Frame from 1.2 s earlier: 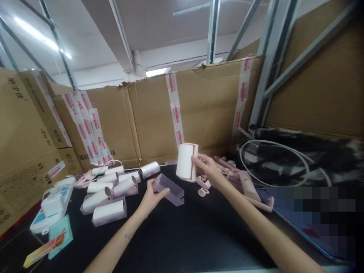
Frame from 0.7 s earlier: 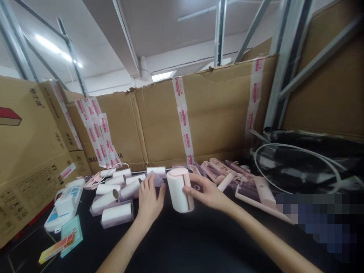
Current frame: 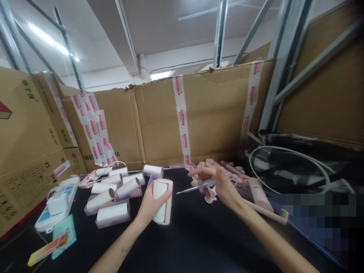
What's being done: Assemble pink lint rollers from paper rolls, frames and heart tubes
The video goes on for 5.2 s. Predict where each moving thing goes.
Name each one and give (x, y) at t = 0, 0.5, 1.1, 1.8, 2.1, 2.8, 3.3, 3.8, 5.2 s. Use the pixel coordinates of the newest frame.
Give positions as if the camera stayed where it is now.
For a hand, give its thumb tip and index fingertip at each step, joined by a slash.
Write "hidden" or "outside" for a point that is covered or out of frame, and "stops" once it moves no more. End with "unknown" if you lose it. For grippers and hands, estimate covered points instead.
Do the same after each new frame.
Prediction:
white paper roll: (161, 202) (162, 203) (160, 193) (172, 176) (165, 175) (160, 175) (161, 178) (158, 167) (169, 175)
pink roller frame: (169, 202) (170, 203) (166, 196) hidden hidden hidden (169, 177) (187, 180) (187, 180)
thin clear-handled screwdriver: (198, 187) (191, 201) (183, 197) (203, 172) (185, 174) (178, 171) (180, 175) (188, 164) (201, 166)
left hand: (170, 190)/(164, 185) (170, 193)/(165, 187) (167, 186)/(159, 183) (178, 178)/(172, 170) (168, 177)/(165, 169) (163, 177)/(165, 170) (162, 176)/(165, 173) (163, 170)/(156, 162) (172, 182)/(172, 170)
right hand: (215, 166)/(189, 173) (182, 195)/(176, 197) (179, 196)/(168, 190) (194, 170)/(191, 167) (172, 174)/(173, 168) (169, 174)/(170, 168) (169, 175)/(171, 170) (188, 156)/(187, 163) (190, 156)/(188, 157)

